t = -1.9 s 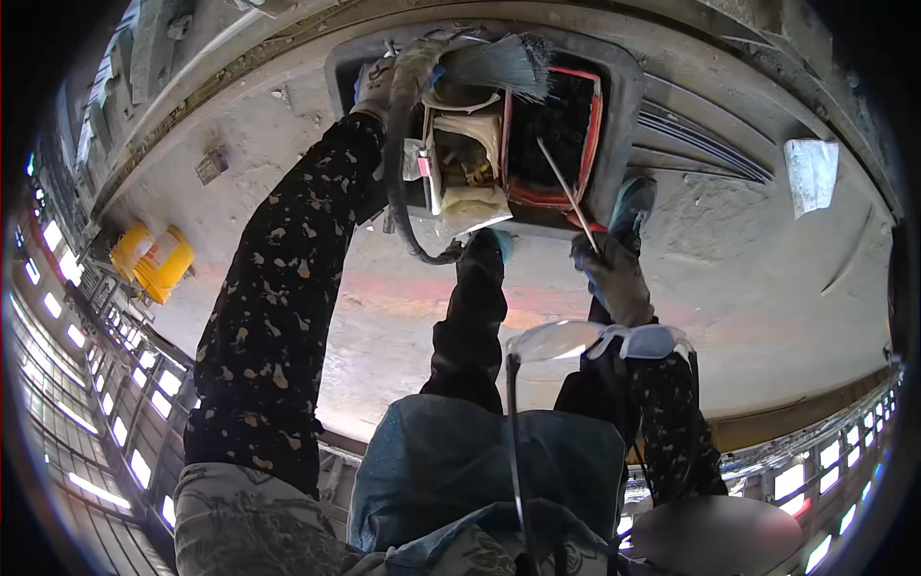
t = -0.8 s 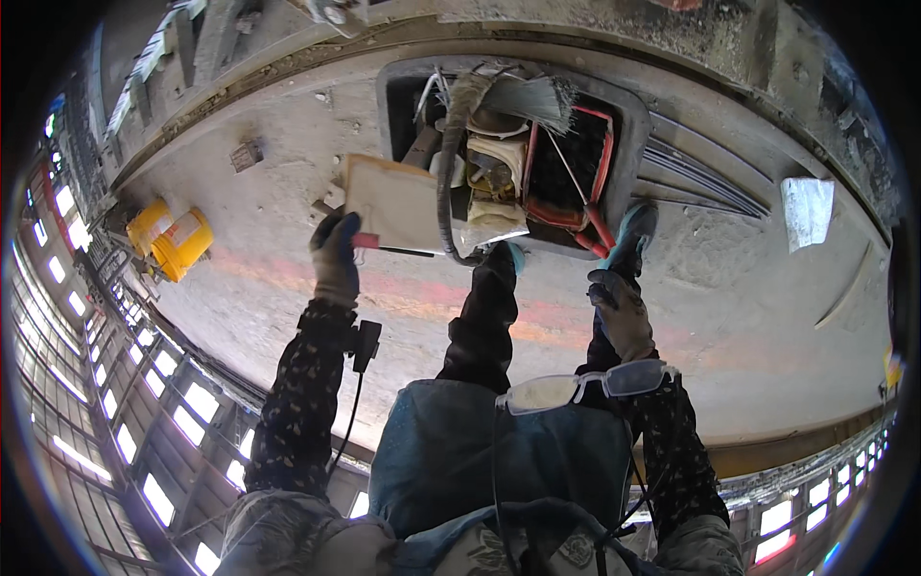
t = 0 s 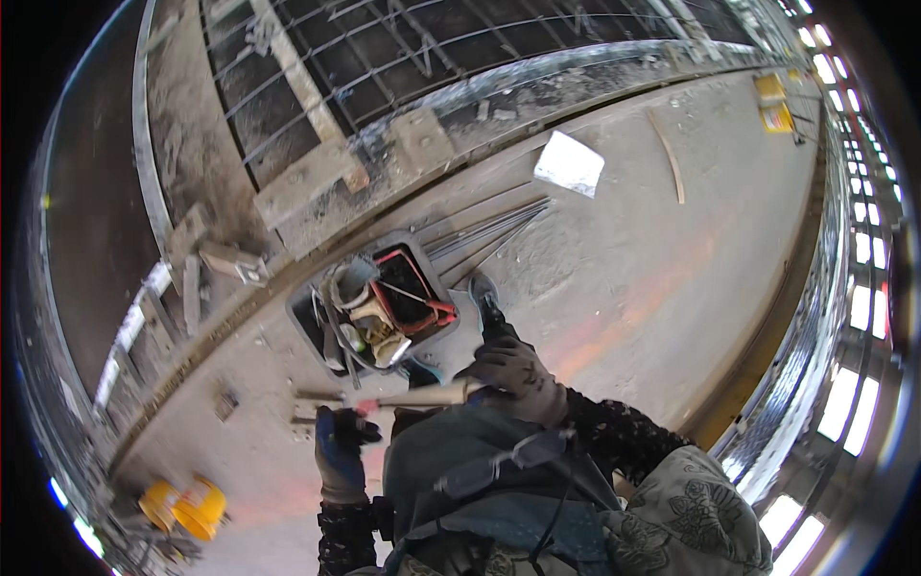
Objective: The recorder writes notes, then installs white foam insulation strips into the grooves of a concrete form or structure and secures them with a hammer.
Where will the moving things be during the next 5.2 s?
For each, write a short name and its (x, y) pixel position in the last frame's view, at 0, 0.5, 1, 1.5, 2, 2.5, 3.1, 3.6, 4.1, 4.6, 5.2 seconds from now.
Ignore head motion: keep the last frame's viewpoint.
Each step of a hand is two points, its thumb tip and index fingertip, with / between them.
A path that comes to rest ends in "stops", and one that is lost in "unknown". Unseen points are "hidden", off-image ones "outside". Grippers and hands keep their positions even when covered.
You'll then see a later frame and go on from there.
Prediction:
notepad with pink binder clip: (417, 397) (509, 382) (580, 265) (526, 206) (518, 170) (555, 176) (560, 190) (584, 213) (595, 216) (591, 202) (590, 199)
black pen: hidden hidden hidden (517, 181) (535, 165) (554, 150) (560, 165) (593, 194) (603, 195) (640, 184) (659, 191)
white plastic-covered drawing sheet: (568, 164) (568, 164) (568, 164) (568, 164) (581, 182) (599, 216) (609, 214) (627, 202) stops
left hand: (325, 416)/(351, 411) (481, 397)/(474, 373) (567, 274)/(549, 267) (513, 209)/(508, 205) (509, 176)/(504, 167) (544, 176)/(540, 166) (545, 188)/(541, 179) (576, 208)/(574, 203) (583, 219)/(584, 216) (582, 207)/(582, 198) (578, 205)/(577, 193)
right hand: (482, 399)/(465, 373) (566, 359)/(557, 336) (650, 254)/(655, 246) (577, 192)/(581, 174) (597, 190)/(596, 184) (642, 232)/(643, 229) (641, 237)/(644, 234) (618, 204)/(616, 199) (612, 206)/(609, 195) (645, 197)/(641, 189) (678, 209)/(672, 193)

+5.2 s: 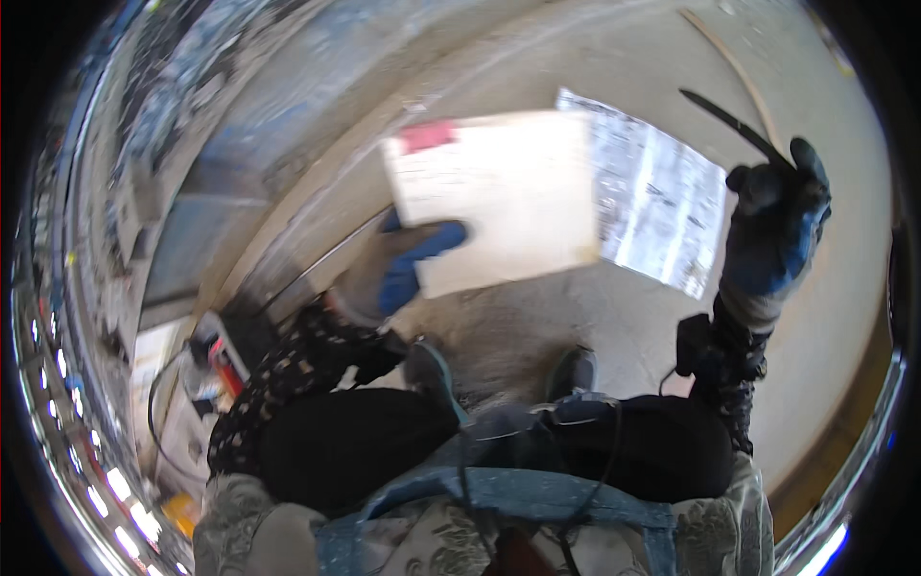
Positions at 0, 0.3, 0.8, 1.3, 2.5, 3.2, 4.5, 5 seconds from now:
notepad with pink binder clip: (498, 199) (407, 164) (421, 170) (611, 178) (639, 192) (641, 193) (635, 211) (621, 207)
black pen: (741, 131) (793, 162) (786, 152) (688, 251) (709, 321) (716, 328) (743, 332) (774, 319)
left hand: (447, 228)/(457, 188) (372, 193)/(380, 157) (390, 196)/(404, 164) (575, 250)/(591, 192) (612, 302)/(618, 200) (611, 307)/(623, 209) (604, 322)/(617, 229) (564, 293)/(588, 251)
right hand: (818, 206)/(790, 138) (853, 231)/(828, 179) (845, 224)/(807, 155) (654, 247)/(679, 196) (647, 296)/(666, 248) (658, 296)/(681, 250) (708, 290)/(717, 261) (757, 280)/(755, 258)

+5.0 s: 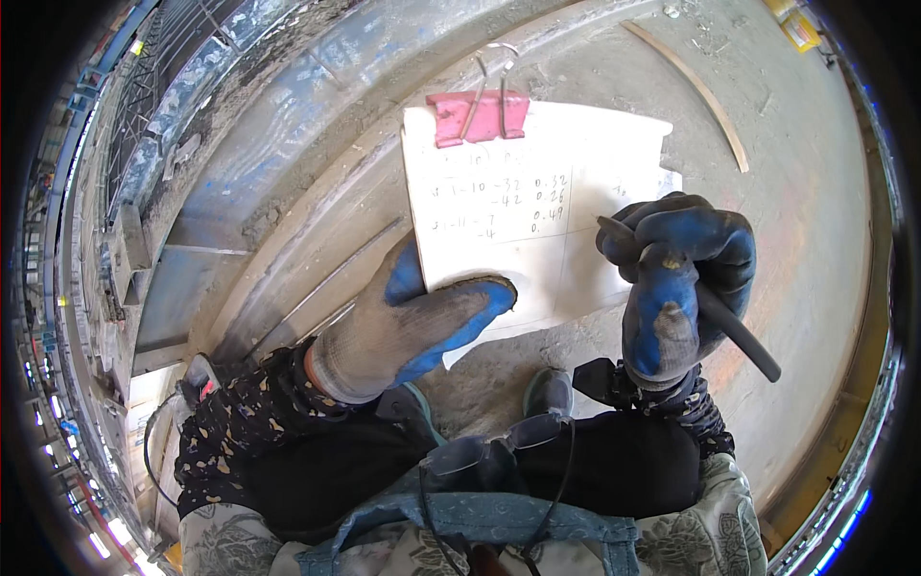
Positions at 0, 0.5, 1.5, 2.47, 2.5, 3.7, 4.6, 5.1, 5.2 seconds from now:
notepad with pink binder clip: (530, 219) (532, 215) (529, 214) (511, 199) (512, 200) (516, 248) (487, 274) (476, 285) (479, 281)
black pen: (695, 295) (660, 309) (663, 306) (725, 267) (723, 265) (610, 174) (595, 233) (575, 246) (558, 239)
left hand: (482, 301)/(507, 264) (484, 302)/(513, 249) (485, 308)/(507, 230) (456, 281)/(478, 252) (458, 280)/(480, 250) (449, 297)/(465, 277) (423, 265)/(453, 271) (408, 276)/(440, 261) (417, 265)/(438, 245)
right hand: (662, 258)/(667, 240) (616, 278)/(632, 249) (634, 266)/(642, 240) (729, 238)/(706, 197) (726, 238)/(701, 191) (677, 212)/(642, 168) (592, 278)/(555, 218) (572, 303)/(552, 188) (601, 301)/(564, 183)

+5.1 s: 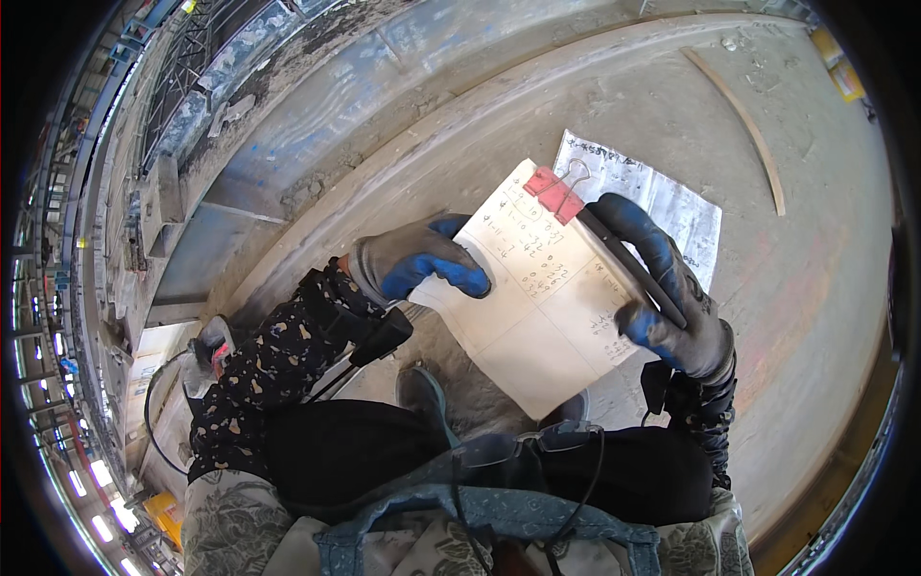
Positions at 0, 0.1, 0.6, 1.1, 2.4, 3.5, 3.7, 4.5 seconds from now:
notepad with pink binder clip: (535, 291) (535, 287) (518, 306) (559, 250) (338, 236) (230, 416) stops
black pen: (633, 268) (620, 259) (579, 275) (619, 209) hidden hidden hidden hidden
white plastic-covered drawing sheet: (645, 202) (645, 202) (645, 202) (645, 202) (645, 202) (615, 227) (600, 217) (605, 218)
left hand: (466, 271)/(494, 260) (472, 261)/(492, 244) (476, 298)/(492, 280) (509, 252)/(538, 220) (300, 287)/(303, 264) (384, 290)/(389, 267) (465, 257)/(473, 244) (516, 238)/(496, 215)
right hand: (623, 322)/(618, 208) (655, 325)/(631, 205) (587, 294)/(581, 229) (639, 245)/(619, 199) (582, 215)/(569, 169) (593, 286)/(634, 250) (591, 274)/(602, 260) (649, 292)/(687, 270)

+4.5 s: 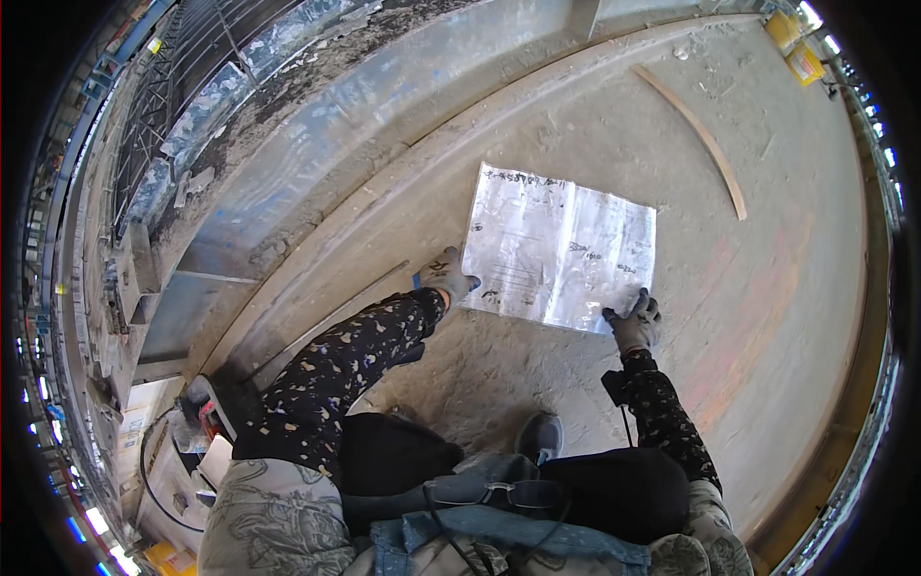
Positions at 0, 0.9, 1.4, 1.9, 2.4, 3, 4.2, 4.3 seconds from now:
white plastic-covered drawing sheet: (561, 248) (576, 261) (510, 215) (529, 226) (514, 217) (489, 251) (254, 342) (238, 343)
left hand: (474, 281)/(453, 259) (521, 258)/(527, 242) (507, 259)/(505, 237) (507, 279)/(500, 240) (489, 230)/(475, 205) (445, 195)/(467, 185) (167, 300)/(173, 295) (167, 290)/(177, 289)
right hand: (611, 315)/(647, 289) (554, 293)/(559, 257) (507, 300)/(503, 274) (536, 274)/(531, 247) (501, 291)/(500, 254) (484, 322)/(466, 293) (252, 361)/(243, 356) (225, 341)/(221, 345)

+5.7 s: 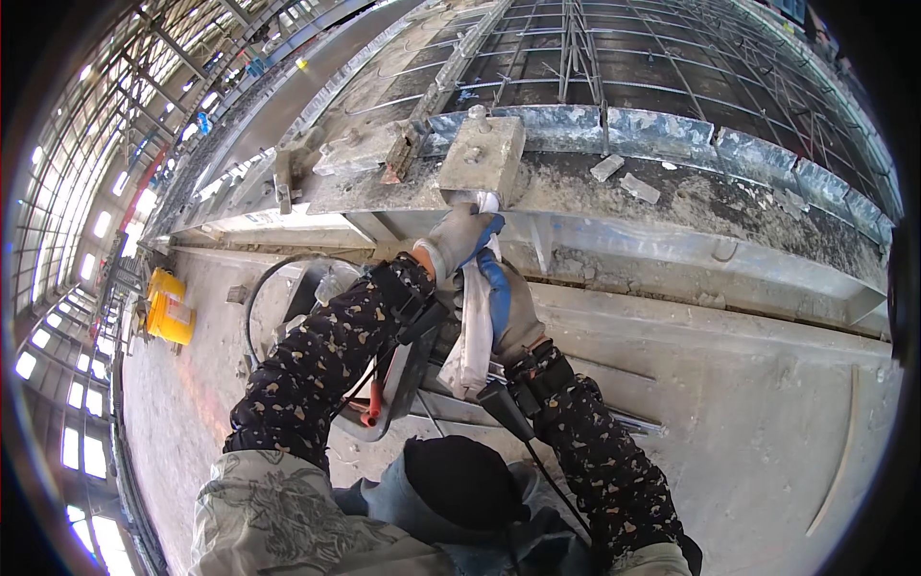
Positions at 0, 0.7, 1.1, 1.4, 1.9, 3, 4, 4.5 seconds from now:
white plastic-covered drawing sheet: (476, 300) (468, 301) (466, 290) (468, 290) (480, 310) (538, 276) (540, 282) (563, 321)
left hand: (490, 223)/(492, 227) (488, 225)/(479, 205) (464, 218)/(451, 209) (464, 219)/(448, 210) (482, 262)/(489, 254) (556, 256)/(575, 248) (526, 282)/(548, 278) (541, 279)/(562, 281)
right hand: (488, 258)/(466, 273) (465, 273)/(452, 268) (464, 258)/(446, 261) (466, 258)/(447, 273) (487, 289)/(463, 294) (576, 352)/(547, 335) (586, 333)/(579, 317) (583, 327)/(581, 307)

